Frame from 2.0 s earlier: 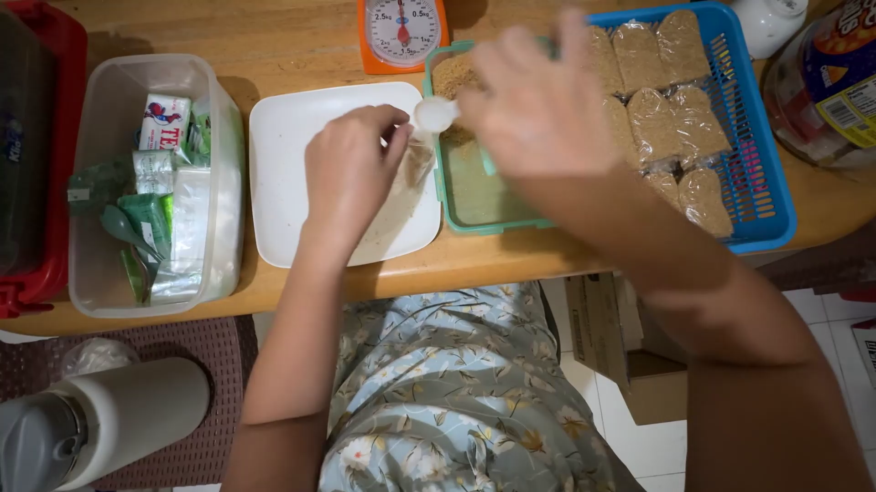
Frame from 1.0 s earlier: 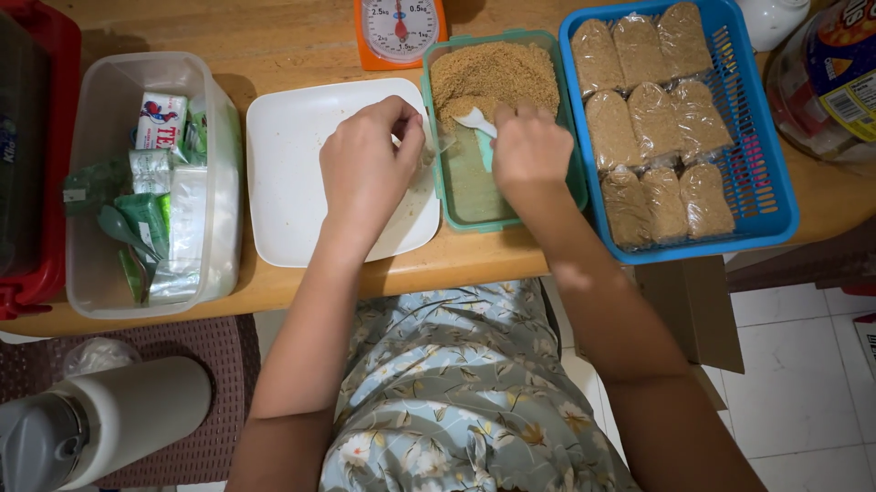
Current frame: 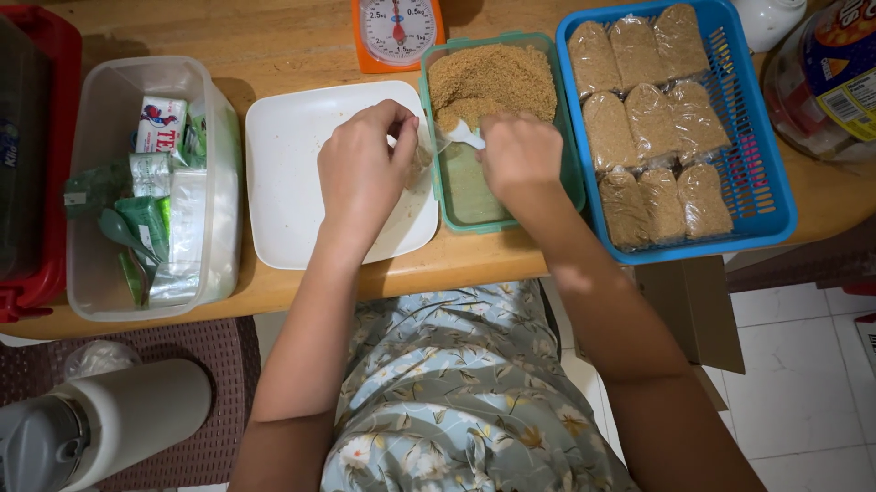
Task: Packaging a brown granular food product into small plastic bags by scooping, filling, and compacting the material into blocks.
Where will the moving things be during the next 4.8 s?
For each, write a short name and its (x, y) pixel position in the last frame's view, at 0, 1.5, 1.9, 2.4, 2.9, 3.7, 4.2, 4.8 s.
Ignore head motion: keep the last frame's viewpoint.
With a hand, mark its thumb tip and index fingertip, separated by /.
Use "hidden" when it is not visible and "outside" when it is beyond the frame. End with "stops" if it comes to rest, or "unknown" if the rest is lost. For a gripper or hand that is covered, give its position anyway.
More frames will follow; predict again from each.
white plastic spoon: (478, 141) (428, 143) (437, 115) (525, 180) stops
small clear plastic bag of brown granules: (420, 157) (420, 162) (395, 159) (395, 148) (373, 129) outside outside outside
left hand: (409, 121)/(411, 130) (413, 131)/(415, 139) (379, 114)/(382, 131) (378, 108)/(380, 125) (312, 114)/(313, 64) (320, 122)/(323, 97) (308, 135)/(313, 109) (325, 151)/(331, 129)
right hand: (488, 157)/(489, 145) (462, 140)/(452, 141) (474, 94)/(472, 109) (526, 179)/(528, 162) (366, 96)/(370, 105) unknown

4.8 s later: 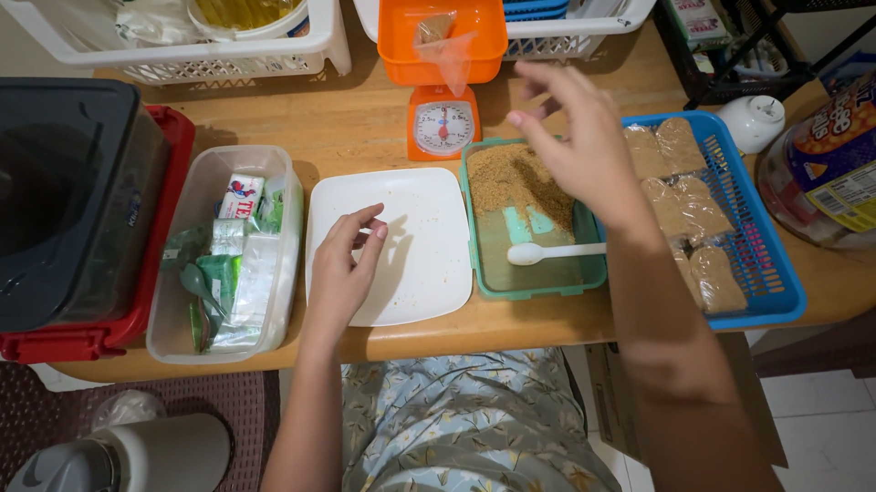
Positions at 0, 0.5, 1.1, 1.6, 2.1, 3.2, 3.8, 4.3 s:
white plastic spoon: (564, 251) (564, 251) (564, 251) (564, 251) (564, 251) (516, 222) (552, 236) (573, 254)
small clear plastic bag of brown granules: (442, 44) (429, 30) (427, 208) (433, 245) (469, 240) (481, 251) (490, 244) (496, 247)
left hand: (379, 229)/(383, 210) (384, 228)/(388, 209) (417, 228)/(399, 180) (439, 271)/(432, 215) (490, 231)/(474, 226) (482, 246)/(485, 237) (490, 232)/(490, 234) (492, 238)/(500, 230)
right hand: (515, 113)/(513, 64) (468, 27)/(472, 22) (415, 102)/(401, 104) (476, 235)/(467, 213) (477, 251)/(467, 201) (516, 235)/(524, 230) (538, 247)/(549, 235) (567, 265)/(568, 250)

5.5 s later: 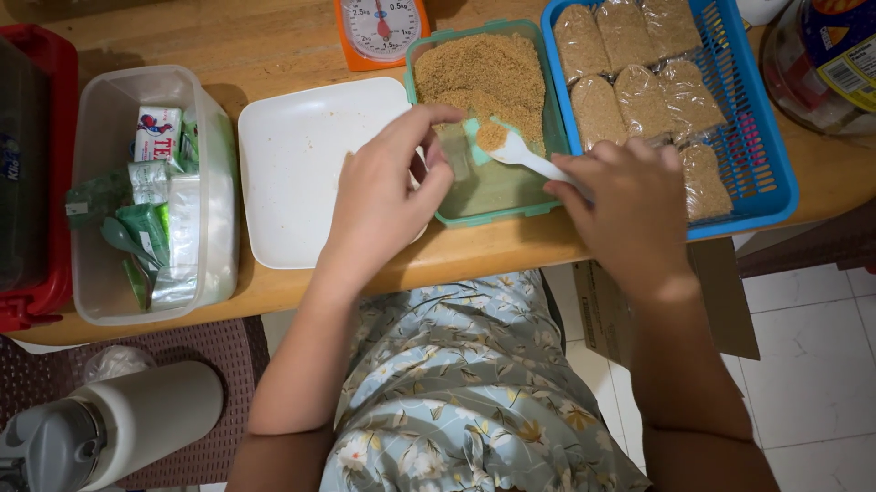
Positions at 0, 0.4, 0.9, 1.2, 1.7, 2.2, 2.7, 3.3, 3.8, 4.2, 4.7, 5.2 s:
white plastic spoon: (539, 165) (556, 172) (528, 176) (481, 158) (448, 111) (519, 165) (515, 184) stops
small clear plastic bag of brown granules: (441, 159) (433, 161) (351, 171) (343, 170) (387, 158) (317, 145) (333, 180) (350, 196) (355, 210) (358, 237) (381, 237) (387, 239)
left hand: (437, 164)/(461, 118) (439, 166)/(466, 121) (437, 168)/(468, 124) (429, 167)/(457, 116) (374, 135)/(389, 76) (241, 86)/(197, 14) (241, 114)/(217, 31) (376, 214)/(384, 196) (329, 181)/(353, 153) (319, 174)/(344, 113) (288, 194)/(322, 102) (299, 171)/(310, 141)
right hand: (553, 184)/(553, 162) (571, 193)/(573, 169) (544, 191)/(553, 174) (509, 134)/(515, 142) (469, 57)/(491, 100) (532, 168)/(533, 155) (366, 205)/(358, 152) (330, 191)/(328, 168) (367, 256)/(361, 245) (380, 285)/(378, 262) (381, 287)/(368, 246) (385, 285)/(374, 249)

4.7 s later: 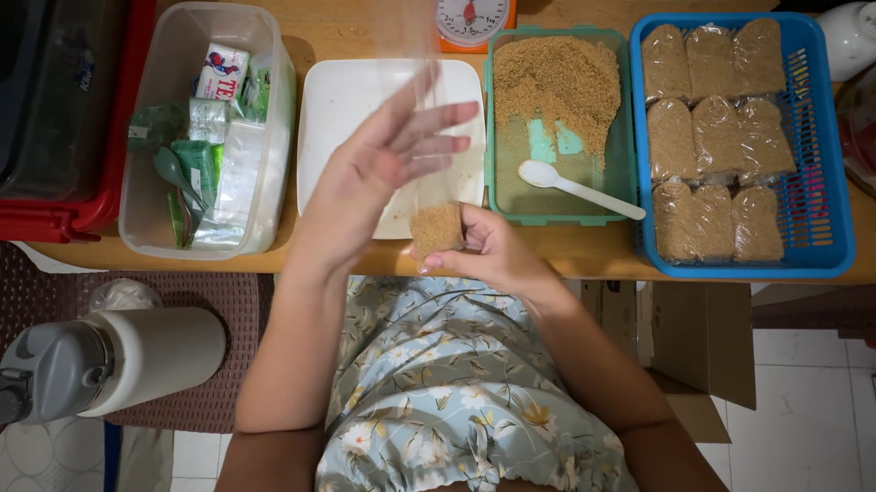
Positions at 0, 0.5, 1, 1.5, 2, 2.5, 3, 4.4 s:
left hand: (398, 152)/(429, 70) (396, 134)/(409, 106) (424, 204)/(452, 122) (410, 144)/(478, 132) (424, 140)/(477, 149) (421, 141)/(466, 128) (417, 131)/(463, 142) (422, 143)/(441, 172)
right hand: (426, 267)/(418, 225) (429, 266)/(422, 229) (427, 264)/(420, 227) (428, 274)/(419, 248) (439, 274)/(421, 217) (433, 241)/(436, 250) (435, 232)/(424, 232) (432, 221)/(437, 250)

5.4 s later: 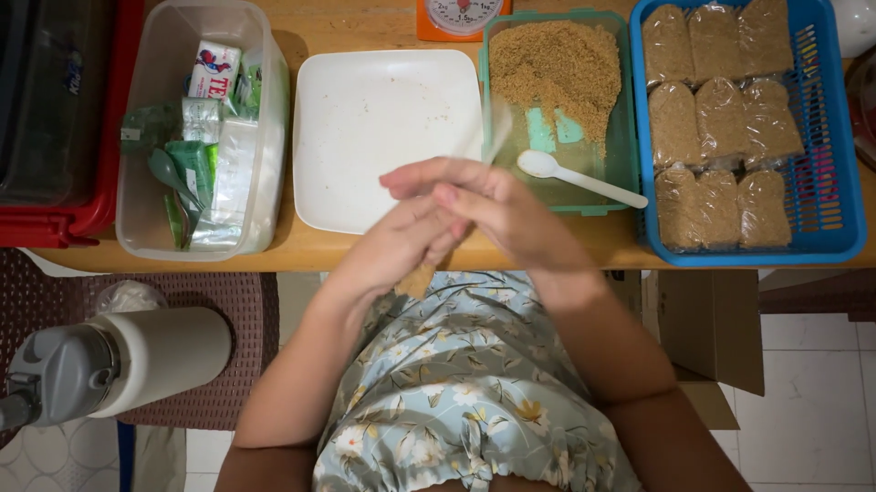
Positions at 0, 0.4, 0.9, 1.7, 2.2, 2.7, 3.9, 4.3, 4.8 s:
small clear plastic bag of brown granules: (422, 271) (424, 259) (456, 257) (449, 225) (423, 192) (434, 206) (433, 201) (440, 207) (432, 203)
left hand: (455, 196)/(457, 234) (455, 212)/(443, 248) (469, 213)/(505, 223) (428, 186)/(450, 210) (376, 141)/(404, 165) (399, 161)/(430, 190) (412, 165)/(429, 175) (437, 186)/(447, 166) (408, 163)/(432, 157)
right hand: (428, 187)/(392, 178) (572, 116)/(450, 100) (499, 144)/(446, 189) (473, 157)/(427, 103) (419, 229)/(425, 213) (430, 216)/(412, 213) (439, 216)/(417, 211) (434, 215)/(419, 222) (436, 225)/(416, 220)

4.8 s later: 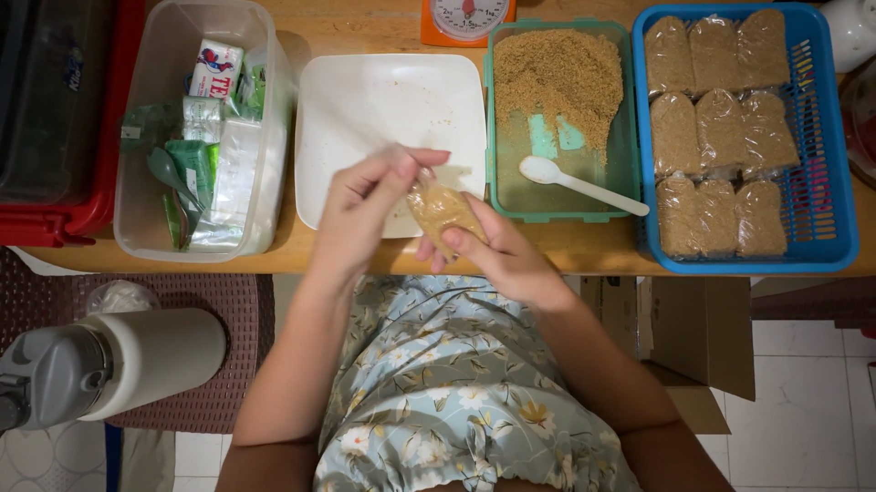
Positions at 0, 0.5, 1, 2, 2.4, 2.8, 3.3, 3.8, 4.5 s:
small clear plastic bag of brown granules: (438, 208) (442, 212) (443, 215) (438, 219) (452, 223) (451, 229) (439, 225) (422, 209) (430, 217)
left hand: (415, 167)/(439, 162) (416, 158)/(457, 142) (419, 168)/(443, 140) (423, 153)/(455, 163) (424, 153)/(458, 171) (424, 157)/(452, 183) (414, 152)/(437, 180) (388, 139)/(415, 153) (407, 152)/(437, 164)
right hand: (441, 229)/(421, 224) (446, 222)/(426, 220) (435, 239)/(425, 229) (435, 225)/(427, 220) (437, 223)/(435, 219) (439, 230)/(439, 209) (421, 232)/(431, 180) (422, 240)/(425, 248) (430, 226)/(439, 242)

